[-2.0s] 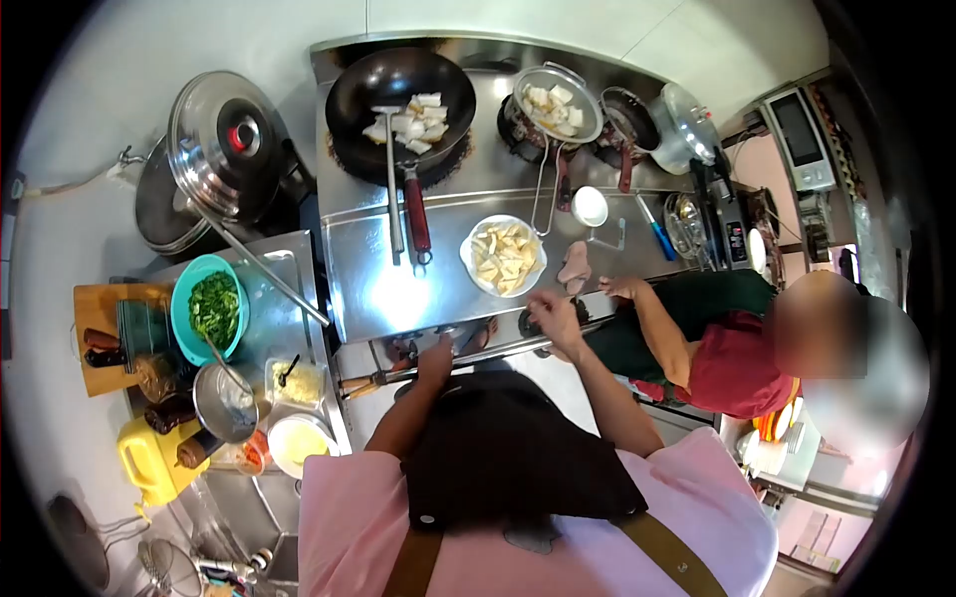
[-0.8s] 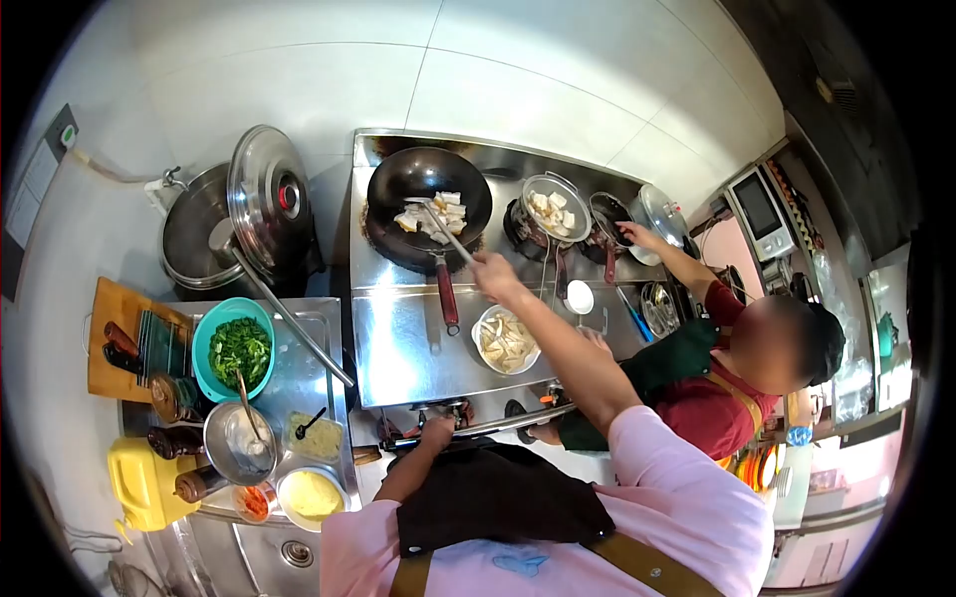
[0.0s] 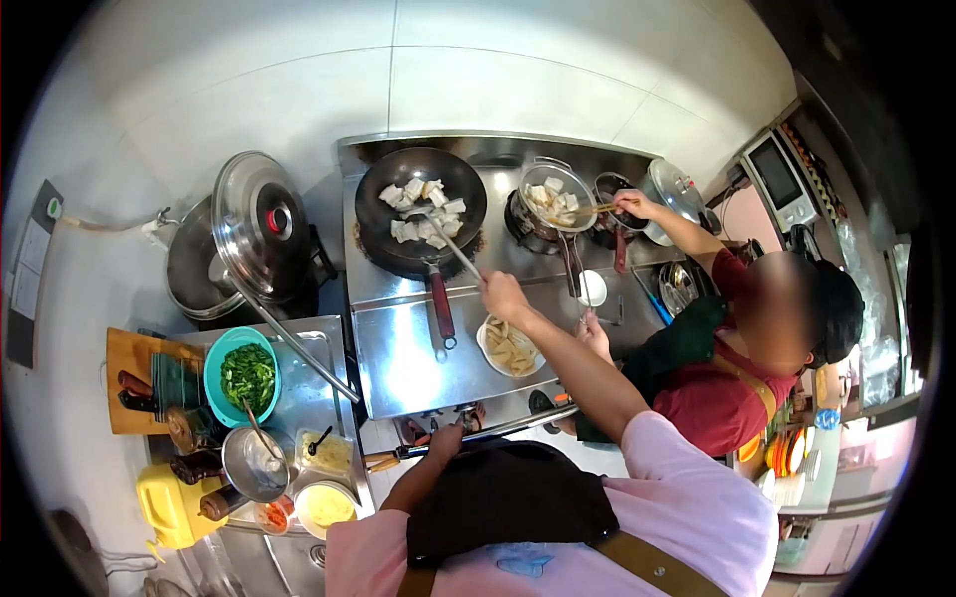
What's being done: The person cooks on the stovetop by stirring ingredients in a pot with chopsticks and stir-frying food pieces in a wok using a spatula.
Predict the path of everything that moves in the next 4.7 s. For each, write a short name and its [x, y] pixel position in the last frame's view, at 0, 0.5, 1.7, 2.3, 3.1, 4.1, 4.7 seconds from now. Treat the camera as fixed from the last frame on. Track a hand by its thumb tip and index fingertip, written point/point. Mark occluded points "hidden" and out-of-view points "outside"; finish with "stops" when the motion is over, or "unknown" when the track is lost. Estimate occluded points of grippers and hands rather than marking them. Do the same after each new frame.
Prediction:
long metal spatula: [448, 243] [432, 245] [431, 243] [435, 233] [454, 207] [459, 230] [483, 249]
right hand: [480, 282]/[482, 281] [466, 284]/[470, 286] [466, 269]/[460, 277] [464, 262]/[457, 268] [476, 241]/[470, 238] [486, 264]/[485, 262] [520, 287]/[521, 288]

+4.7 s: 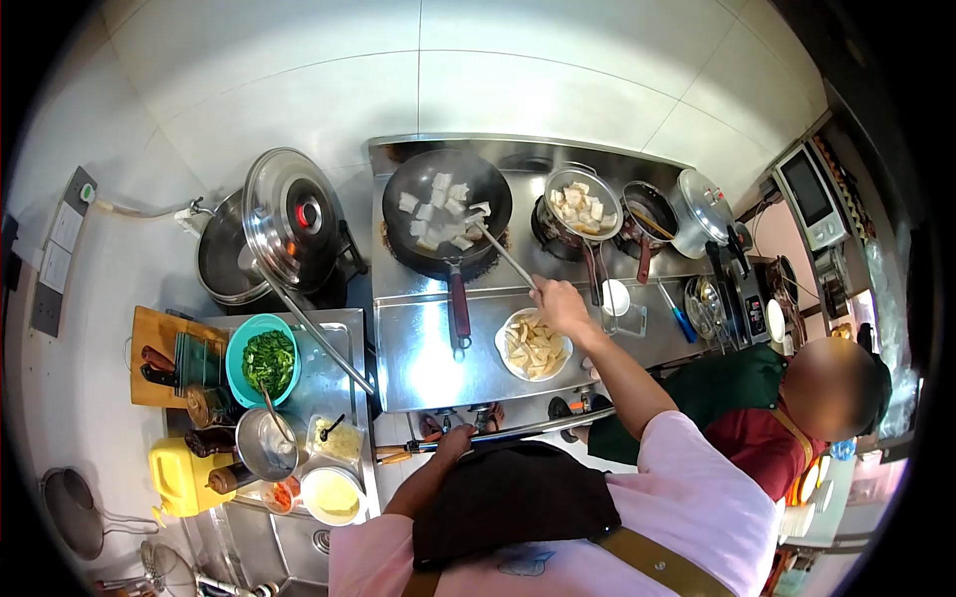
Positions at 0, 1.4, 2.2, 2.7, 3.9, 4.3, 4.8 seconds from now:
long metal spatula: [503, 252] [495, 239] [489, 236] [487, 227] [505, 251] [503, 258] [496, 258]
right hand: [534, 292]/[536, 293] [533, 283]/[533, 277] [528, 274]/[531, 271] [522, 262]/[524, 262] [545, 285]/[542, 280] [545, 297]/[544, 287] [537, 300]/[537, 291]

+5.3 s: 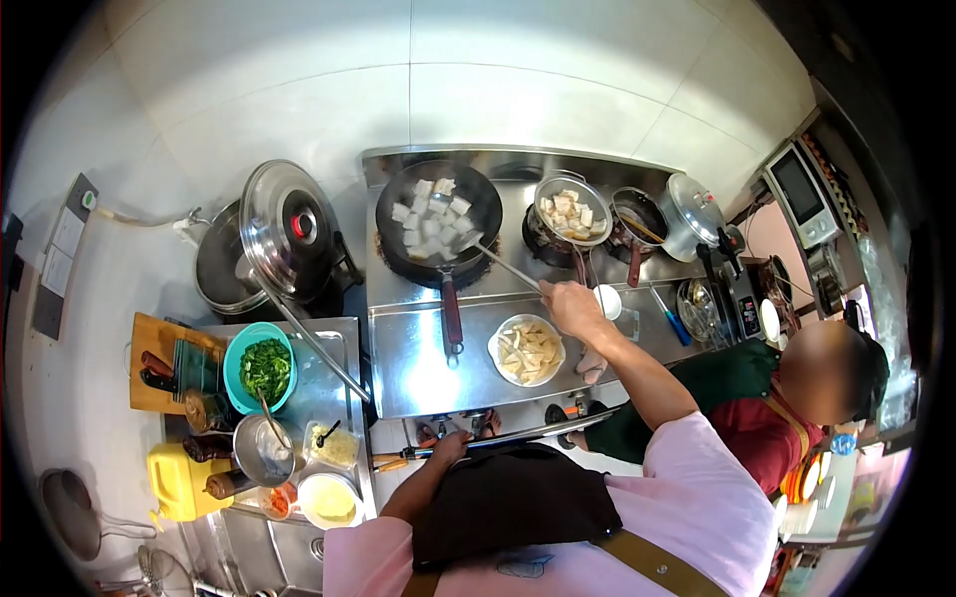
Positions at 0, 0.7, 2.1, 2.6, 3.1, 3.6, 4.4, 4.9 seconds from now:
long metal spatula: [503, 264] [504, 262] [513, 228] [545, 235] [542, 244] [571, 238] [540, 268] [436, 288]
left hand: [466, 445]/[468, 436] [467, 443]/[468, 436] [461, 309]/[469, 317] [479, 286]/[475, 294] [464, 314]/[473, 328] [438, 437]/[436, 435] [361, 439]/[352, 431] [317, 448]/[321, 450]
right hand: [547, 301]/[548, 292] [549, 293]/[547, 288] [548, 281]/[547, 266] [561, 299]/[561, 290] [563, 318]/[553, 310] [588, 300]/[583, 302] [573, 336]/[569, 328] [511, 365]/[503, 352]

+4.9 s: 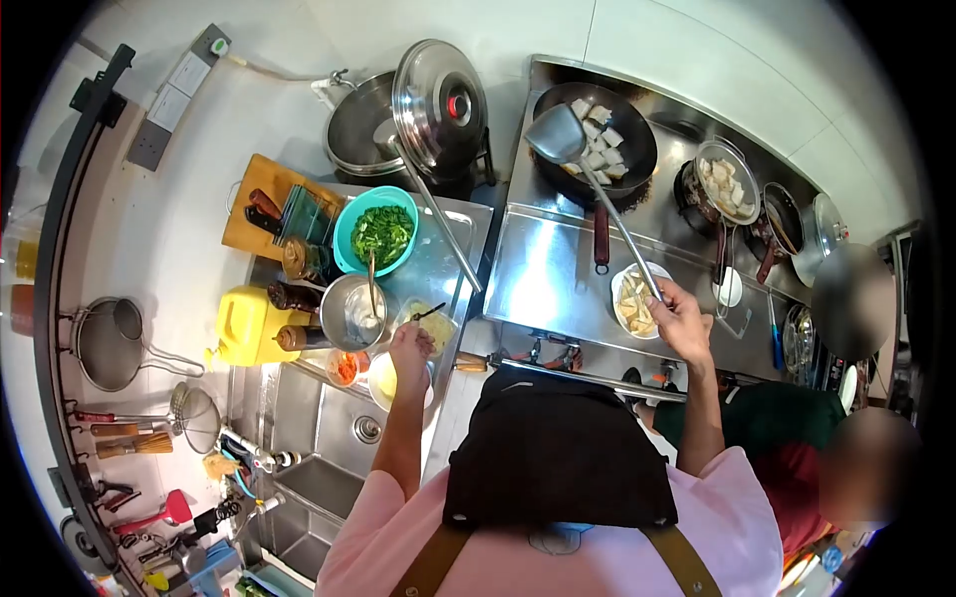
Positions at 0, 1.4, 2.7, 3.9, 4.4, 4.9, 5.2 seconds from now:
long metal spatula: [600, 197] [417, 314] [559, 294] [639, 182] [616, 149] [636, 164] [656, 170]
steel bowl of white fat: [354, 312] [364, 314] [465, 233] [369, 281] [356, 312] stops
left hand: [414, 324]/[417, 327] [358, 349]/[353, 352] [445, 274]/[435, 273] [361, 325]/[355, 332] [354, 346]/[354, 351] stops
right hand: [650, 301]/[644, 286] [489, 321]/[485, 314] [619, 348]/[604, 355] [674, 218]/[661, 219] [629, 182]/[635, 194] [677, 200]/[671, 203] [714, 202]/[704, 200]

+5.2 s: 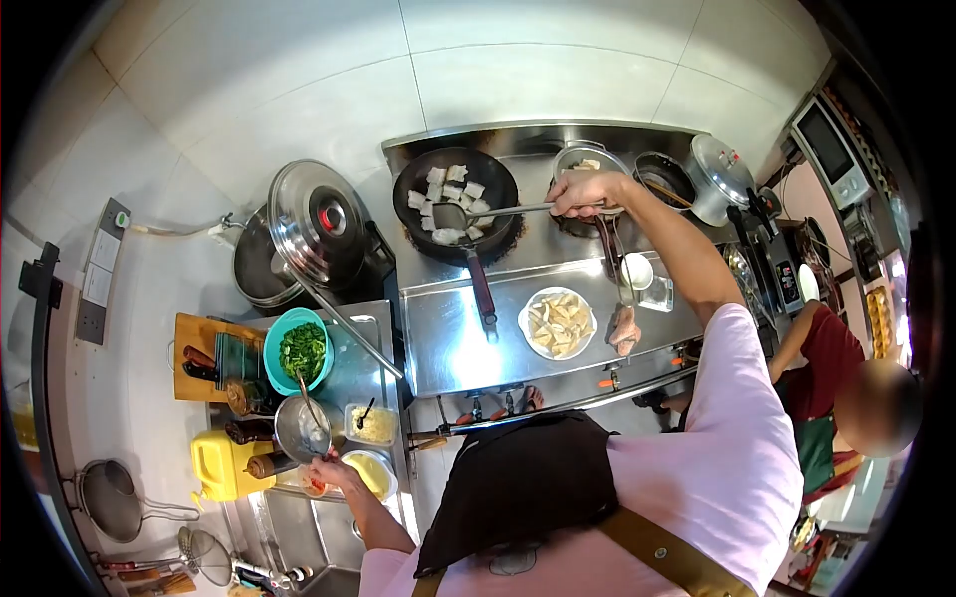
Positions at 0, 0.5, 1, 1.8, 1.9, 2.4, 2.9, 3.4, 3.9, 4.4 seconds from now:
long metal spatula: [494, 213] [523, 215] [478, 228] [524, 187] [529, 195] [526, 193] [500, 208] [487, 220] [473, 220] [517, 195]
left hand: [314, 455]/[313, 458] [323, 475]/[328, 470] [365, 448]/[364, 446] [485, 293]/[484, 295] [497, 278]/[495, 284] [509, 283]/[505, 289] [498, 289]/[496, 292] stops
right hand: [558, 214]/[552, 217] [586, 222]/[581, 227] [520, 251]/[522, 256] [562, 237]/[559, 226] [569, 241]/[564, 229] [544, 227]/[542, 228] [544, 241]/[536, 227] [543, 250]/[533, 243] [523, 250]/[510, 236] [536, 196]/[540, 197]

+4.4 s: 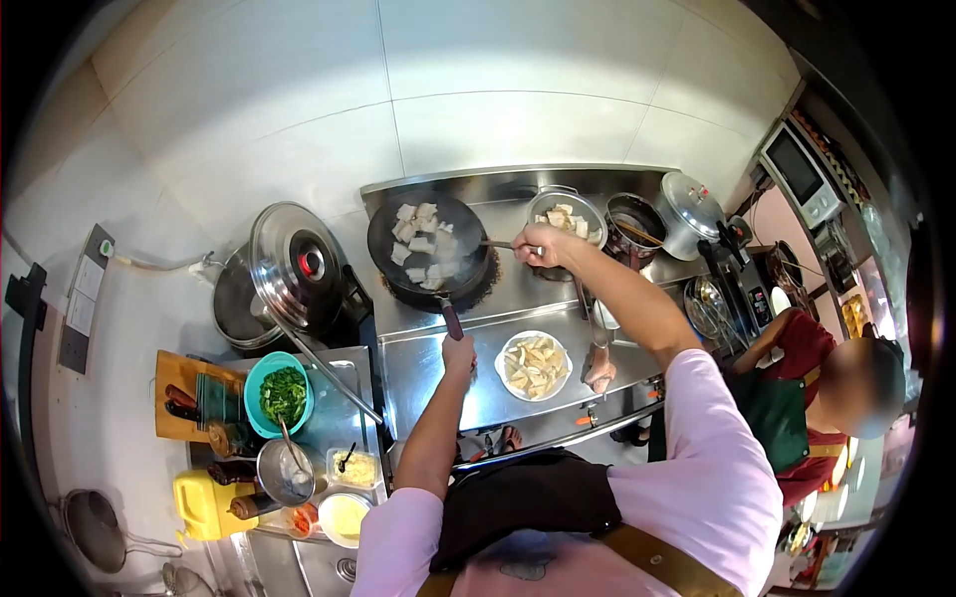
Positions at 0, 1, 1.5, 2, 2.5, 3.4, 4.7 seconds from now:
long metal spatula: [493, 245] [484, 272] [445, 262] [489, 267] [454, 265] [445, 243] [455, 272]
left hand: [470, 336]/[467, 341] [463, 339]/[459, 344] [462, 341]/[456, 344] [460, 341]/[456, 347] [461, 341]/[456, 345] [480, 450]/[479, 445] [475, 457]/[476, 454]
right hand: [511, 245]/[515, 246] [541, 276]/[523, 274] [480, 296]/[474, 287] [548, 265]/[544, 265] [489, 288]/[486, 281] [496, 258]/[475, 251] [502, 300]/[489, 284]

